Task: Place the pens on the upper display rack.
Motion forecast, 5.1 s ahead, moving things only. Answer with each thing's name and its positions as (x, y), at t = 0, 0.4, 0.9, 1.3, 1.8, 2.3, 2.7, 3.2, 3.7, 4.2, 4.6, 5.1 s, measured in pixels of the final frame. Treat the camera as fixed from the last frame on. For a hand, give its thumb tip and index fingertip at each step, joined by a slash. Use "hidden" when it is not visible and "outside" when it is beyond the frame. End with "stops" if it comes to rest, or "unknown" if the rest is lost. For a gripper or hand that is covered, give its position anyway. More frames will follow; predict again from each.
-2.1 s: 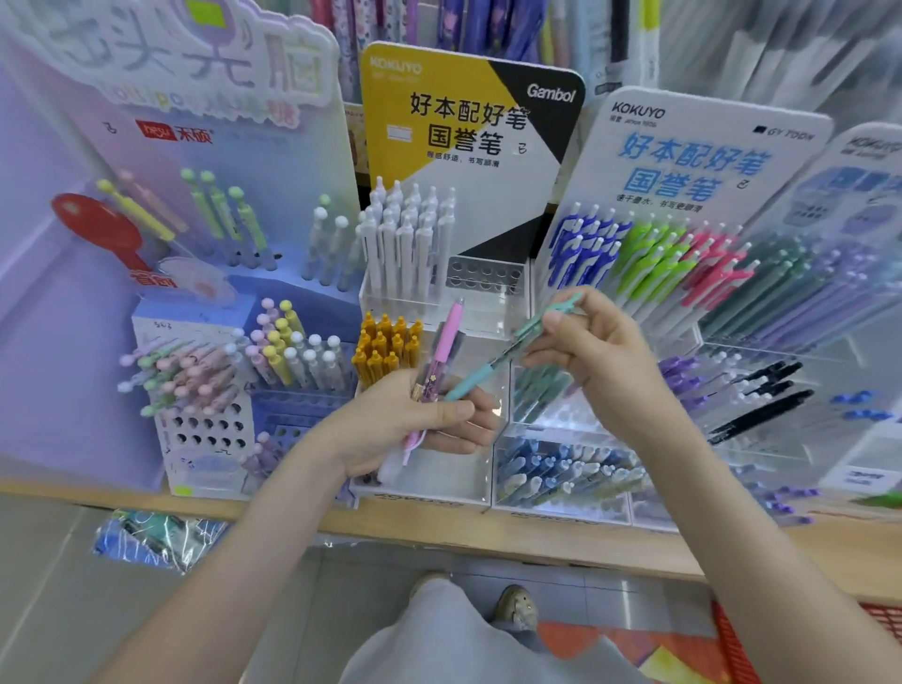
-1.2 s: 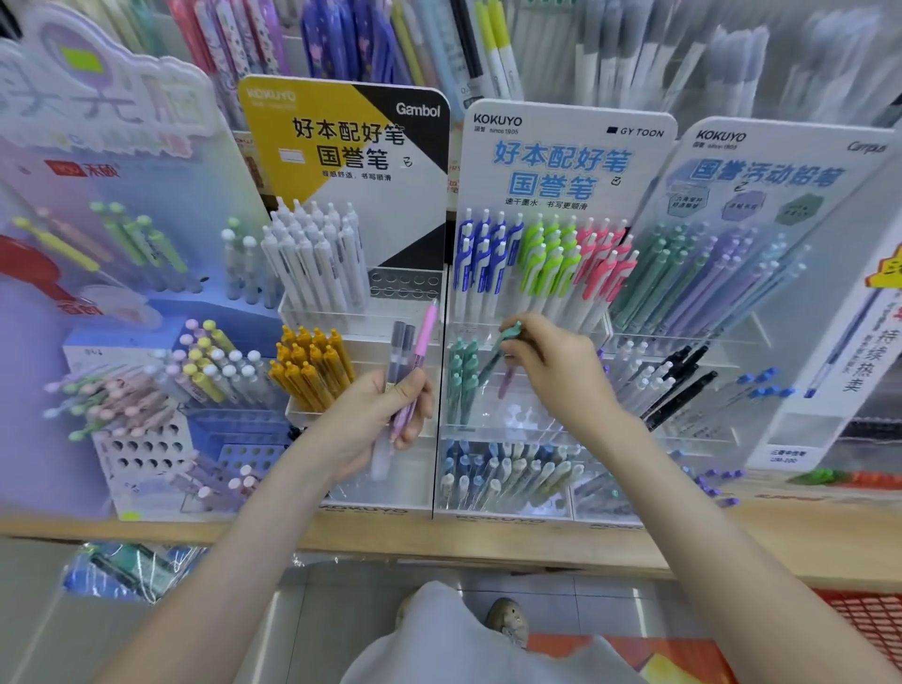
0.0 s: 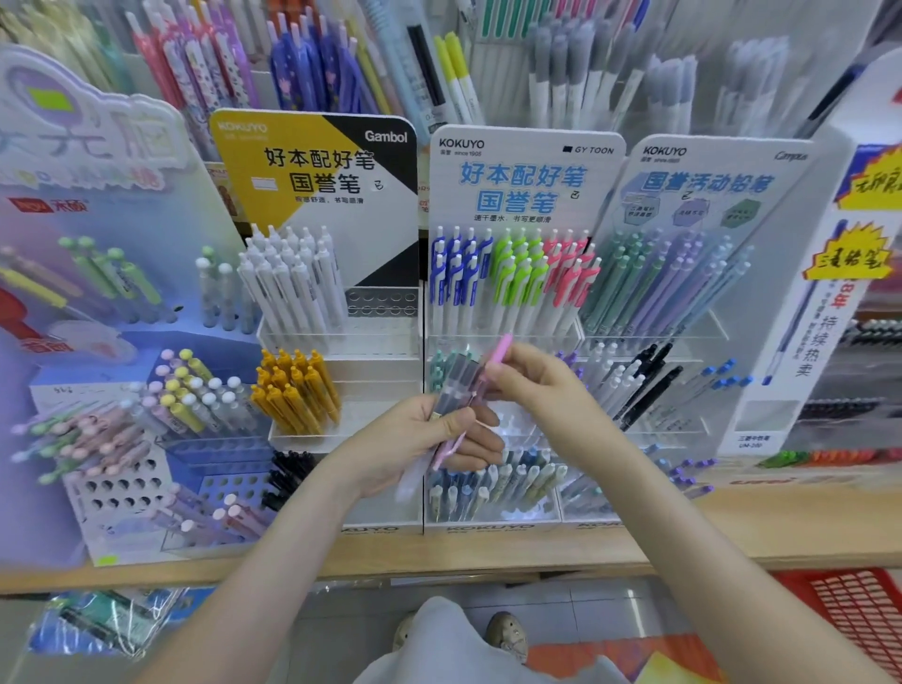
pink retractable pen: (474, 399) (502, 402) (541, 370) (508, 387) hidden hidden hidden hidden hidden hidden hidden hidden
grey-capped translucent pen: (441, 424) (446, 378) (402, 410) (387, 417) (447, 390) outside outside outside outside outside outside hidden
grey-capped translucent pen: (430, 423) (438, 375) (392, 410) (377, 417) (437, 387) (792, 289) outside outside outside outside outside outside
left hand: (477, 410)/(496, 421) (483, 389)/(489, 387) (435, 383)/(452, 383) (418, 386)/(436, 389) (485, 378)/(506, 387) (857, 284)/(865, 292) outside outside outside outside outside outside
right hand: (485, 364)/(473, 370) (496, 405)/(490, 396) (570, 351)/(563, 352) (515, 366)/(516, 363) (508, 361)/(514, 344) outside outside outside outside outside outside outside

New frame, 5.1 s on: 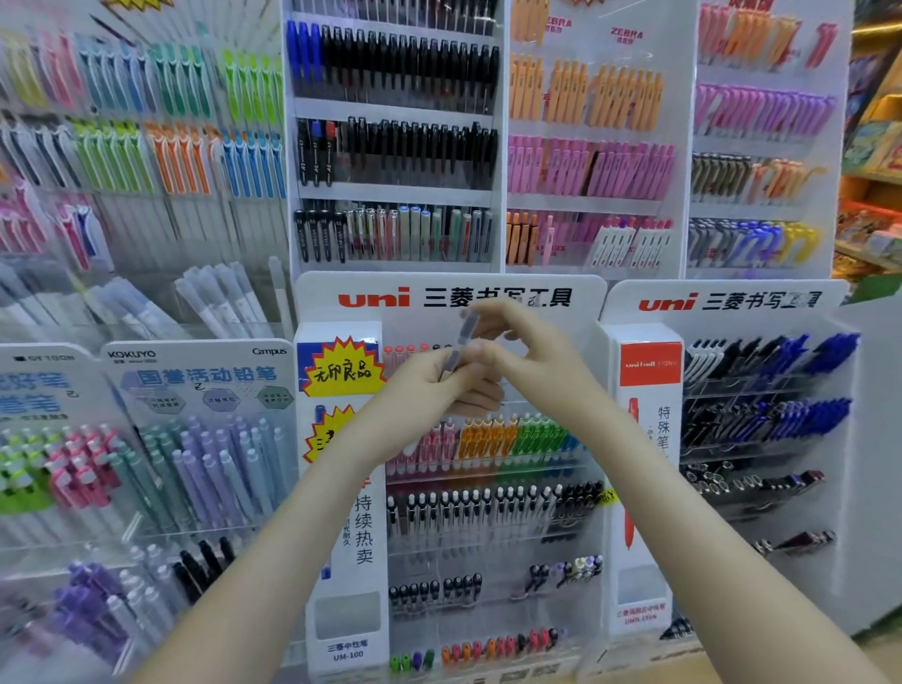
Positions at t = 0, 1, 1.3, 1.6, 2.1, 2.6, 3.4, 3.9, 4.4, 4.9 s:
grey-capped translucent pen: (454, 355) (509, 342) (526, 341) (521, 344) (515, 354) (509, 357) (507, 366) (506, 368) (506, 369) hidden
left hand: (485, 362)/(499, 377) (502, 352)/(480, 344) (511, 322)/(494, 314) (516, 340)/(505, 335) (508, 344)/(504, 338) (514, 326)/(502, 322) (505, 340)/(495, 330) (501, 337)/(495, 329) (480, 382)/(487, 361) (475, 402)/(476, 359)
right hand: (467, 344)/(462, 320) (516, 335)/(516, 329) (539, 331)/(523, 325) (531, 337)/(520, 326) (515, 352)/(507, 341) (512, 357)/(505, 336) (511, 361)/(502, 345) (509, 366)/(503, 348) (509, 366)/(500, 344) (518, 394)/(508, 336)

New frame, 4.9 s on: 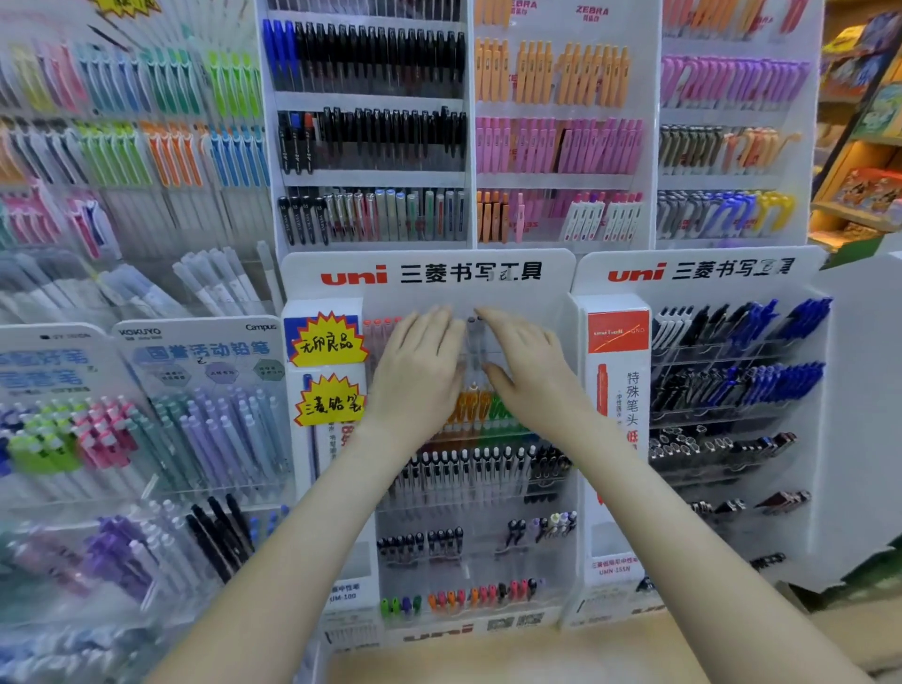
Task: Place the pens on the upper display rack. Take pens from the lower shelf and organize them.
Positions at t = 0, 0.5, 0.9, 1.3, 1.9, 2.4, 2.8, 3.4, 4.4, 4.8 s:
yellow retractable pen: hidden hidden hidden hidden (488, 644) (444, 681) outside (422, 678) outside outside
teal retractable pen: hidden hidden hidden hidden (432, 680) (432, 680) (432, 680) outside outside outside
pink retractable pen: hidden hidden hidden hidden hidden (468, 664) (468, 664) (468, 664) (434, 672) (421, 675)
left hand: (451, 370)/(451, 329) (382, 666)/(375, 619) outside outside outside outside outside outside/(426, 678) outside outside
right hand: (489, 361)/(478, 307) (421, 645)/(404, 600) outside outside outside/(474, 662) outside (459, 640)/(471, 611) outside outside (447, 674)/(449, 657)

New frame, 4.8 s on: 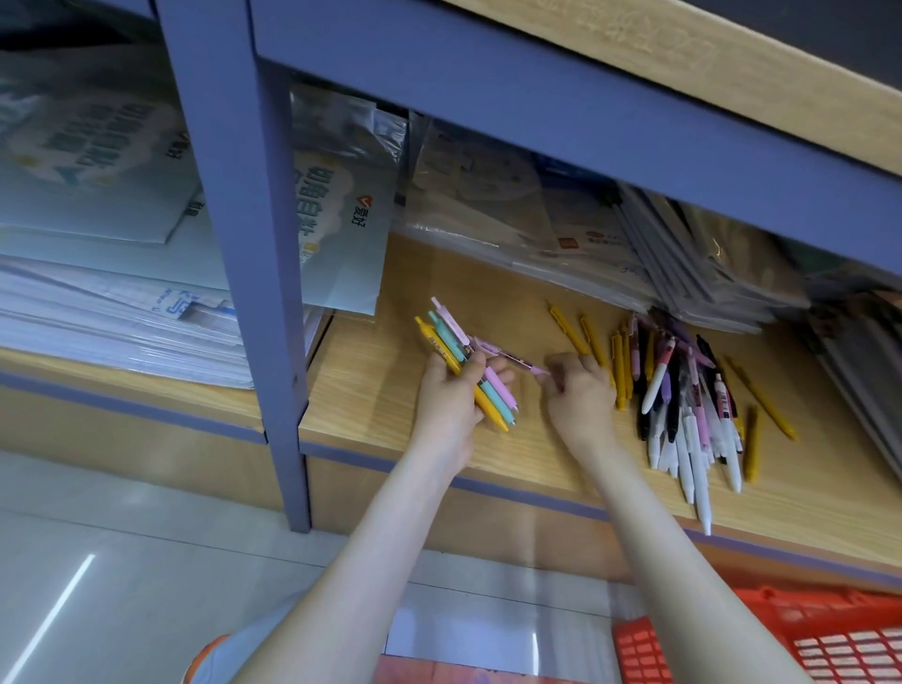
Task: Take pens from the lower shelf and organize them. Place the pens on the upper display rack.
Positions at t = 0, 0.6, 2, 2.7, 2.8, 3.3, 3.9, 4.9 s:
yellow retractable pen: (462, 375) (480, 381) (419, 419) hidden hidden hidden hidden hidden
teal retractable pen: (472, 368) (502, 387) (441, 412) hidden hidden hidden hidden hidden
pink retractable pen: (475, 354) (496, 357) (436, 363) hidden hidden hidden hidden hidden
pink retractable pen: (507, 357) (504, 352) (442, 389) outside hidden hidden hidden hidden
yellow retractable pen: (619, 367) hidden (495, 404) hidden hidden hidden hidden hidden
yellow retractable pen: (593, 343) (593, 343) (471, 416) hidden hidden hidden hidden hidden
yellow retractable pen: (568, 331) (568, 331) (445, 374) hidden hidden hidden hidden hidden
left hand: (481, 354)/(480, 339) (520, 354)/(518, 353) (474, 384)/(478, 389) unknown
right hand: (546, 375)/(549, 360) (583, 352)/(607, 341) (496, 413)/(477, 399) unknown

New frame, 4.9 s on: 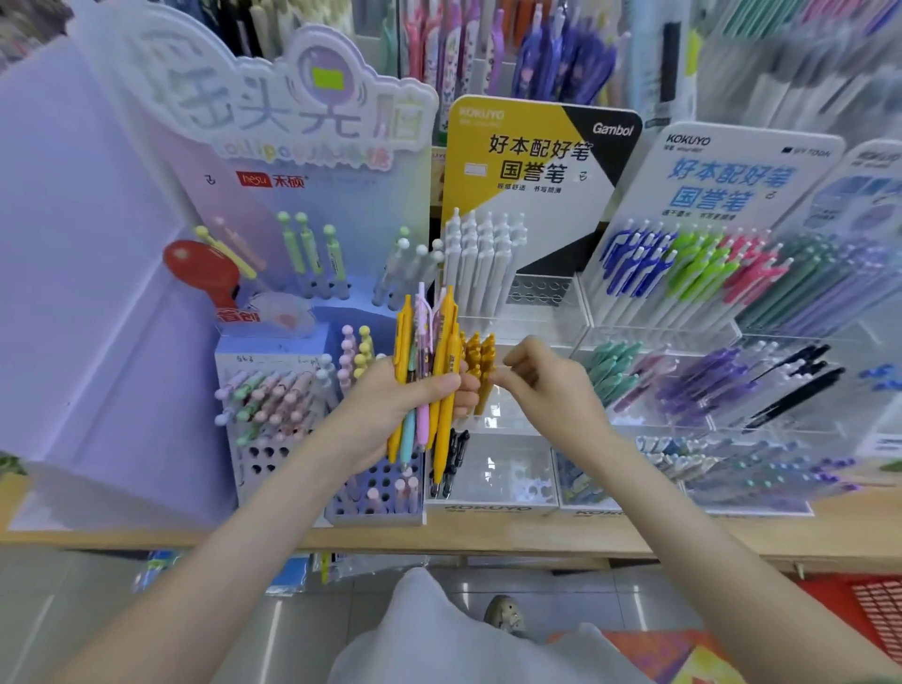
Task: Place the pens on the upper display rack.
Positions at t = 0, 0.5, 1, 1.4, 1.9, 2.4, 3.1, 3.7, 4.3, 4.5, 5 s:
yellow retractable pen: (399, 378) (398, 353) (400, 368) (413, 376) (444, 368) (400, 359) (399, 386) (531, 352) (600, 382) (591, 405) (580, 408)
teal retractable pen: (410, 402) (408, 384) hidden hidden hidden hidden (415, 368) (556, 336) (612, 357) (603, 383) (595, 384)
pink retractable pen: (421, 367) (419, 340) (417, 353) (430, 359) (460, 355) (416, 338) (429, 369) (577, 335) (626, 363) (615, 383) (607, 390)
pink retractable pen: (431, 361) (430, 334) (429, 349) (444, 356) (478, 352) (428, 345) (439, 381) (604, 352) (708, 390) (688, 384) (684, 380)
yellow retractable pen: (447, 401) (564, 313) (519, 344) (491, 364) hidden hidden hidden hidden hidden hidden hidden
yellow retractable pen: (440, 367) (439, 343) (440, 357) (452, 366) (498, 358) (531, 350) (496, 377) hidden hidden hidden hidden
left hand: (458, 377)/(467, 366) (451, 350)/(465, 343) (453, 363)/(465, 353) (466, 373)/(479, 364) (497, 372)/(511, 365) (445, 337)/(457, 347) (447, 374)/(462, 379) (580, 353)/(597, 349) (646, 363)/(652, 359) (636, 385)/(641, 378) (629, 391)/(638, 387)
right hand: (491, 370)/(508, 369) (598, 290)/(587, 277) (535, 327)/(527, 325) (502, 352)/(503, 350) (521, 331)/(508, 322) (535, 339)/(540, 343) (497, 372)/(503, 368) (636, 325)/(623, 309) (725, 371)/(718, 375) (703, 362)/(696, 367) (705, 359)/(697, 363)

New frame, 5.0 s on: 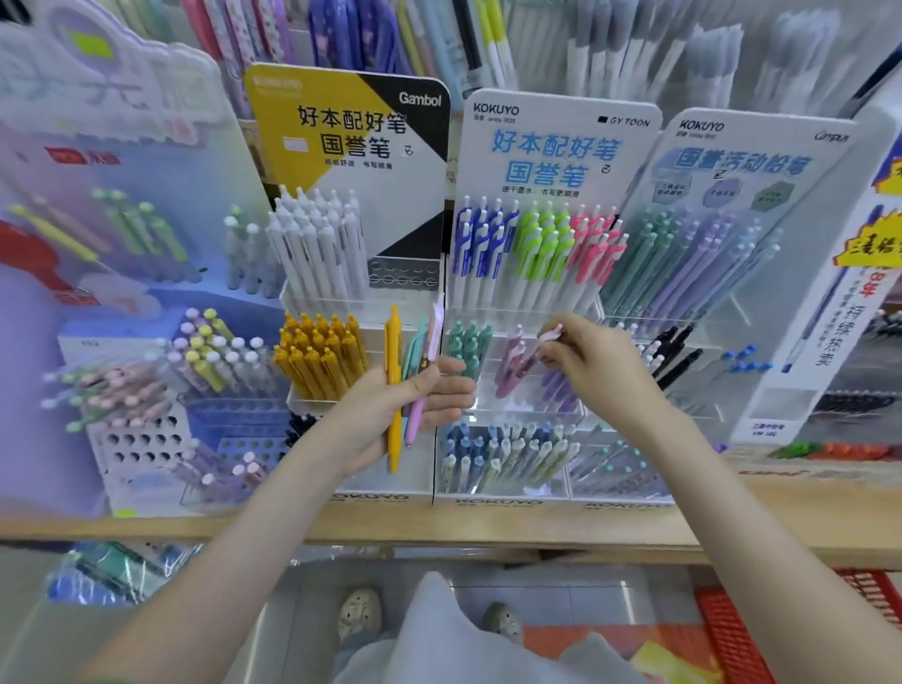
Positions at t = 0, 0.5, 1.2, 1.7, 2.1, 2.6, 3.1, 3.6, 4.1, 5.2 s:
yellow retractable pen: (393, 388) (405, 392) (405, 397) (445, 374) (407, 345) (427, 373) (420, 382) (432, 371) (390, 346) (380, 338)
teal retractable pen: (411, 364) (426, 376) (427, 379) (468, 357) (422, 338) (442, 366) (436, 371) (491, 333) (490, 336) hidden
pink retractable pen: (424, 369) (439, 378) (438, 385) (559, 335) (565, 339) (537, 344) (514, 353) hidden hidden hidden
pink retractable pen: (528, 361) (510, 379) (513, 380) hidden hidden hidden hidden hidden hidden hidden
left hand: (441, 370)/(462, 367) (453, 393)/(472, 386) (453, 399)/(470, 391) (495, 376)/(517, 371) (451, 330)/(475, 321) (474, 359)/(494, 350) (469, 375)/(481, 372) (477, 375)/(494, 372) (428, 335)/(449, 330) (391, 375)/(399, 364)
right hand: (549, 340)/(540, 344) (521, 372)/(520, 370) (522, 374)/(520, 366) (580, 310)/(586, 312) (571, 319)/(578, 322) (544, 313)/(551, 319) (548, 341)/(534, 344) (512, 312)/(507, 306) (506, 327)/(501, 320) (380, 326)/(375, 325)

